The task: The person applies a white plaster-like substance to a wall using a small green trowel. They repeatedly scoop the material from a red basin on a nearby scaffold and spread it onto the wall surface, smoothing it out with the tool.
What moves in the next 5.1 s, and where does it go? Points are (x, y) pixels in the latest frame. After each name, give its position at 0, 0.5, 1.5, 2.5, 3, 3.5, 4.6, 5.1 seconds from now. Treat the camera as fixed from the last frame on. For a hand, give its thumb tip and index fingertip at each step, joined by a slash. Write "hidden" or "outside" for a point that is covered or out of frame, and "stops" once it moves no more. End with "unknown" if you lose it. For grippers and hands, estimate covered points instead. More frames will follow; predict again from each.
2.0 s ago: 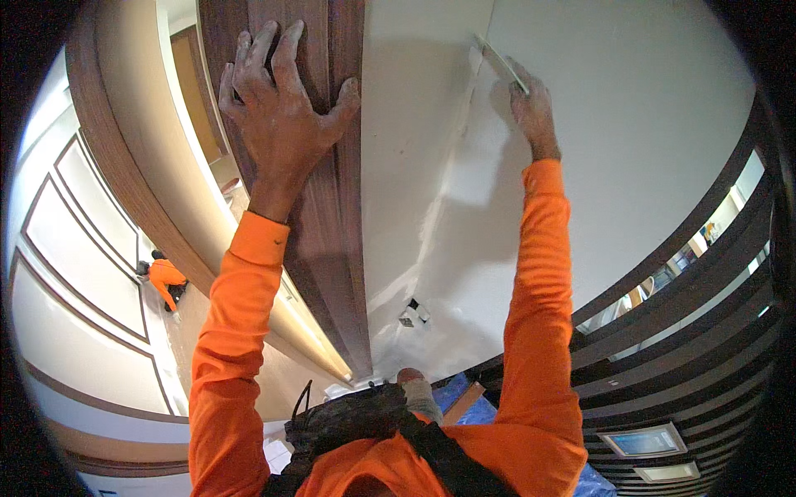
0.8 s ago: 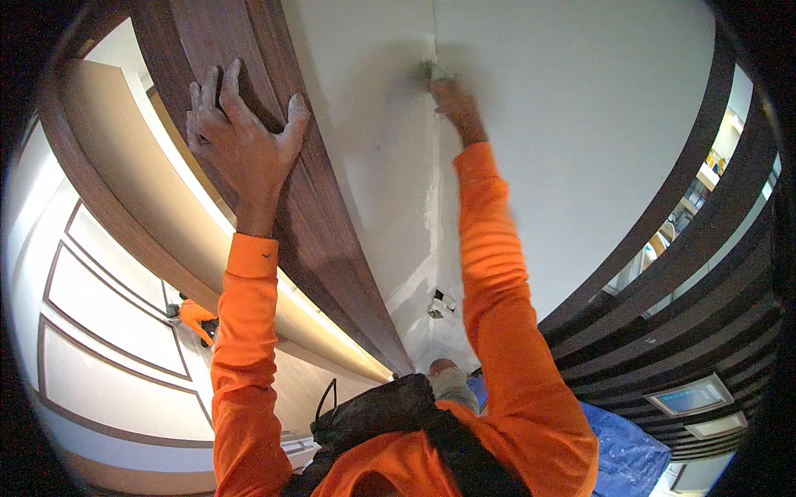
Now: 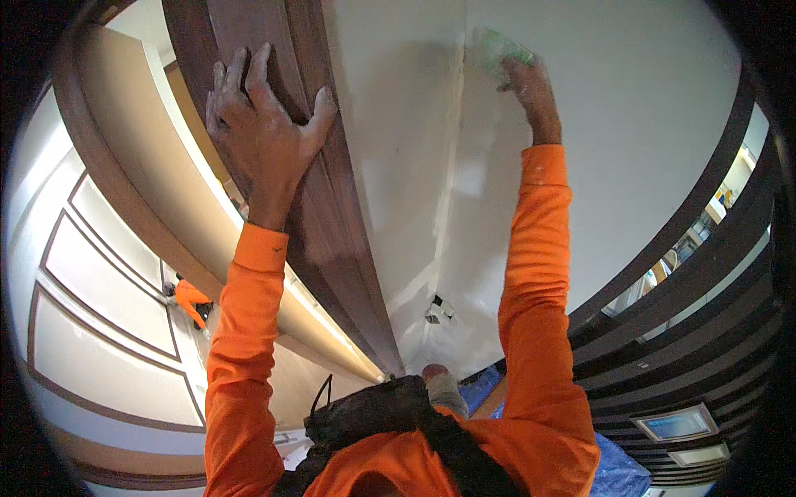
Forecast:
small green trowel: (504, 51) (479, 72) (454, 26) (500, 60) (479, 57) (491, 50) (470, 60) (483, 41)
right hand: (501, 62)/(500, 51) (498, 92)/(489, 72) (428, 49)/(447, 35) (502, 82)/(503, 60) (496, 78)/(485, 58) (481, 62)/(489, 58) (461, 64)/(469, 67) (481, 46)/(479, 50)

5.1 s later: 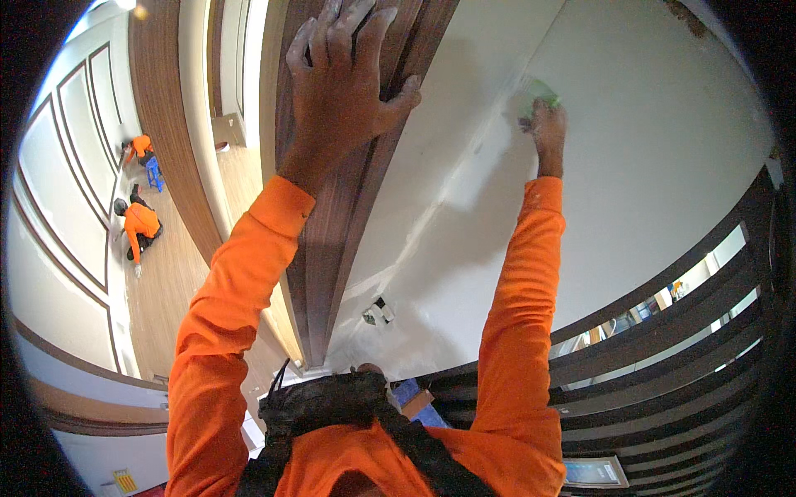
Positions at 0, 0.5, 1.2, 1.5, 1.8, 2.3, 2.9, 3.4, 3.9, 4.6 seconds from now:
small green trowel: (539, 94) (549, 81) (550, 55) (577, 55) (552, 54) (527, 135) (521, 111) (489, 186) (492, 122) (508, 94)
left hand: (411, 78)/(393, 6) (423, 80)/(407, 7) (433, 78)/(420, 13) (412, 76)/(393, 6) (413, 76)/(396, 13) (422, 80)/(410, 13) (417, 79)/(411, 14) (415, 80)/(416, 20) (417, 79)/(409, 14) (416, 82)/(412, 21)
right hand: (536, 98)/(531, 99) (543, 84)/(547, 84) (536, 61)/(540, 56) (580, 54)/(574, 55) (549, 74)/(558, 60) (527, 146)/(528, 128) (525, 132)/(526, 122) (488, 200)/(485, 192) (469, 126)/(494, 124) (496, 98)/(498, 101)

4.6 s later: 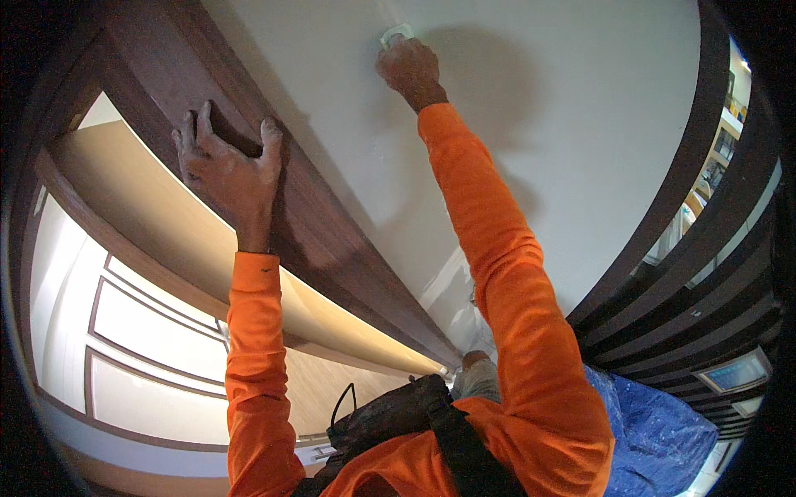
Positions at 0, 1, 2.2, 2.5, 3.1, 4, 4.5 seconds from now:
small green trowel: (397, 37) (443, 98) (429, 22) (457, 93) (439, 56) (432, 78) (421, 73)
right hand: (388, 51)/(397, 49) (463, 111)/(455, 95) (447, 37)/(437, 19) (460, 104)/(456, 89) (447, 71)/(441, 57) (426, 94)/(433, 69) (429, 100)/(428, 68)

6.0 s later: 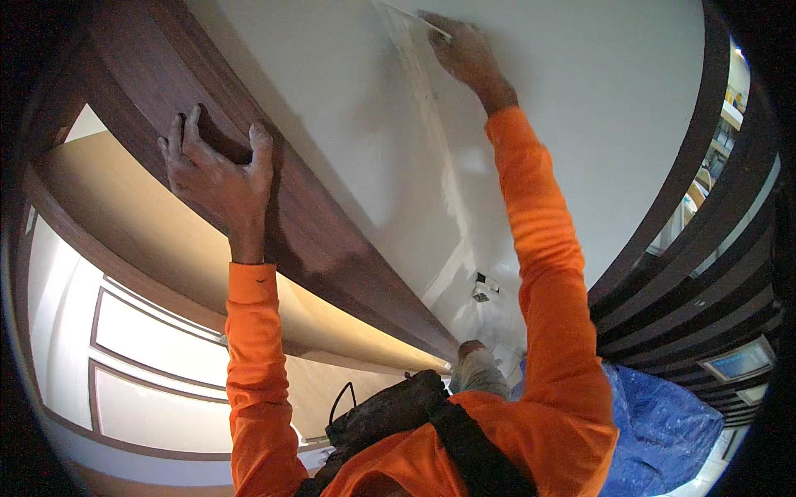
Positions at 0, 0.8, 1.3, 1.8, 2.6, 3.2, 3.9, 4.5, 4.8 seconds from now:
small green trowel: (415, 21) (424, 61) (427, 82) (444, 169) (410, 111) (419, 85) (434, 128) (470, 207) (463, 179)
left hand: (258, 128)/(197, 107) (259, 119)/(199, 100) (246, 124)/(193, 111) (237, 122)/(180, 115) (247, 123)/(189, 108) (247, 126)/(193, 112) (239, 120)/(190, 108) (243, 118)/(191, 108) (248, 118)/(197, 103)
right hand: (430, 35)/(421, 14) outside (449, 88)/(435, 71) (468, 186)/(448, 169) (396, 135)/(404, 112) (420, 82)/(418, 70) (456, 141)/(439, 123) (475, 220)/(472, 202) (463, 192)/(465, 172)

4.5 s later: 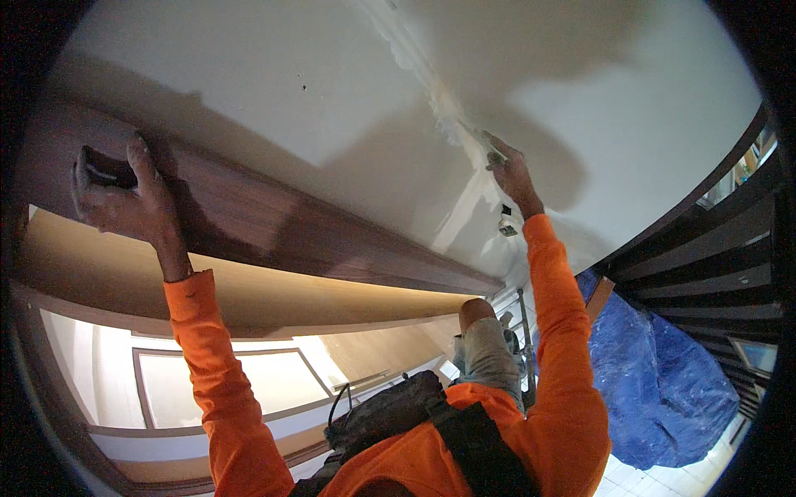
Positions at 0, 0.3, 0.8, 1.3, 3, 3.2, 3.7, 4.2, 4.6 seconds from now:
small green trowel: (481, 140) (467, 108) (434, 22) hidden outside outside hidden outside hidden
left hand: (139, 132)/(88, 154) (140, 131)/(87, 150) (143, 142)/(87, 158) (140, 153)/(84, 171) (139, 148)/(85, 170) (136, 153)/(82, 176) (130, 147)/(77, 167) (132, 128)/(79, 150) (136, 127)/(80, 149)
right hand: (489, 157)/(483, 134) (468, 124)/(468, 98) (439, 28)/(433, 24) unknown

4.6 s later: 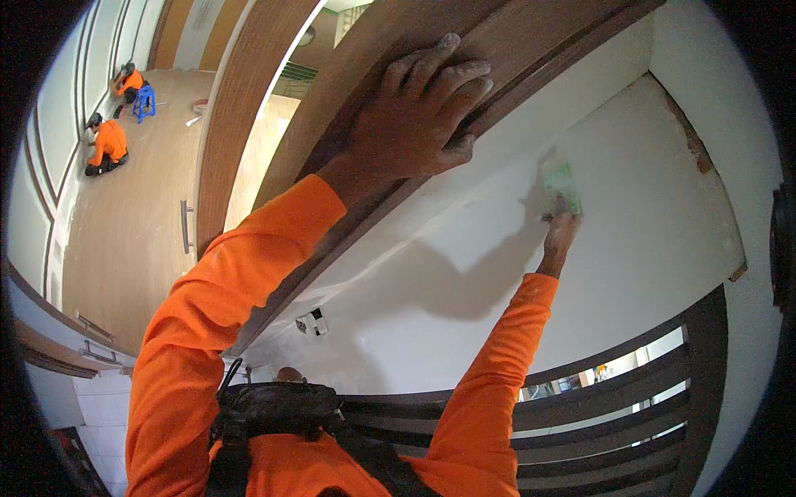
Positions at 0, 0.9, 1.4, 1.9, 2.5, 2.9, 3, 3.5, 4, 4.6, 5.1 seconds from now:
small green trowel: (560, 186) (562, 147) (577, 153) (504, 301) (403, 450) outside outside outside outside outside outside
left hand: (465, 143)/(490, 84) (459, 150)/(486, 96) (462, 154)/(489, 103) (452, 172)/(494, 112) (409, 208)/(432, 154) (371, 239)/(394, 190) (365, 236)/(388, 185) (364, 230)/(384, 174) (332, 287)/(351, 232) (256, 419)/(273, 387) (290, 456)/(308, 440)
right hand: (560, 193)/(560, 187) (552, 163)/(566, 159) (571, 172)/(581, 160) (504, 318)/(504, 300) (401, 464)/(399, 455) outside outside outside outside outside outside

